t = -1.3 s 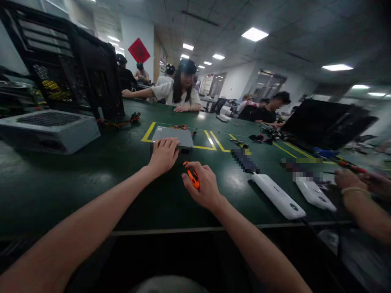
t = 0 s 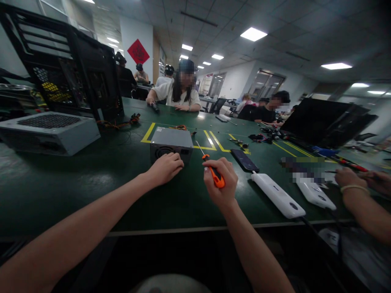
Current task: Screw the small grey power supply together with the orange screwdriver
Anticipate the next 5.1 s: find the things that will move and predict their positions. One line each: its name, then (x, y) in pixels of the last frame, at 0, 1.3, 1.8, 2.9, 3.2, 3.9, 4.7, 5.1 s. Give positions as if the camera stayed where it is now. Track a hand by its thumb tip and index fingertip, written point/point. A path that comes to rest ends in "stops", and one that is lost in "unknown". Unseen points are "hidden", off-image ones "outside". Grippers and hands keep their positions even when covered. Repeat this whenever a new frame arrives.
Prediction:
orange screwdriver: (211, 168) (193, 181) (192, 181) (196, 178) (198, 176) (196, 174) (197, 172) (199, 172)
left hand: (182, 167)/(183, 167) (178, 152)/(180, 153) (179, 153)/(180, 153) (180, 157)/(182, 159) (186, 170)/(185, 172) (186, 170)/(186, 172) (172, 152)/(176, 146) (172, 152)/(176, 146)
right hand: (206, 170)/(204, 167) (189, 187)/(187, 183) (188, 186)/(186, 182) (192, 182)/(191, 181) (193, 178)/(193, 178) (191, 175)/(192, 175) (192, 175)/(193, 172) (194, 172)/(195, 168)

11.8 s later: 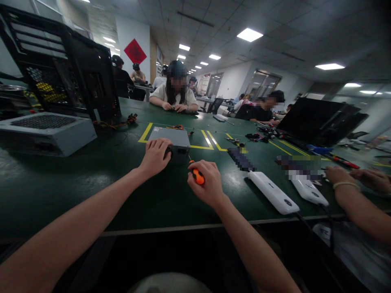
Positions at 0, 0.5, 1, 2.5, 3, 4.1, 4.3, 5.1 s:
right hand: (190, 173)/(189, 171) (188, 173)/(190, 172) (189, 172)/(190, 172) (195, 170)/(197, 167) (196, 174)/(195, 173) (194, 172)/(195, 167) (193, 177)/(191, 172) (194, 176)/(192, 172)

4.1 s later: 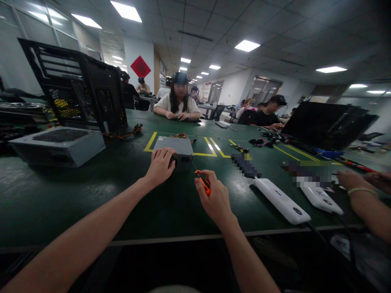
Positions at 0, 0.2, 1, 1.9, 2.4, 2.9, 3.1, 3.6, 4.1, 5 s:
left hand: (173, 161)/(177, 155) (173, 161)/(177, 155) (173, 161)/(177, 155) (179, 164)/(184, 156) (182, 168)/(190, 160) (182, 168)/(190, 160) (182, 168)/(190, 160) (184, 166)/(190, 153) (189, 161)/(189, 155) (189, 160)/(188, 153)

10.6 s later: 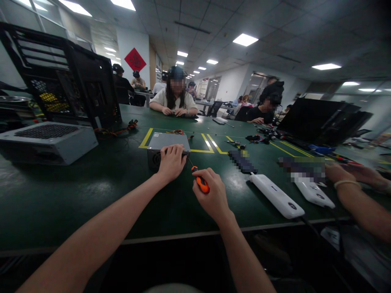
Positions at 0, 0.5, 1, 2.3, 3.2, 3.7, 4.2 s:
orange screwdriver: (198, 177) (201, 173) (198, 172) (196, 169) (200, 168) (198, 170) (200, 171)
right hand: (195, 181)/(193, 177) (201, 176)/(200, 170) (197, 177)/(198, 168) (195, 173)/(192, 168) (199, 172)/(197, 167) (198, 174)/(196, 169) (197, 173)/(198, 171)

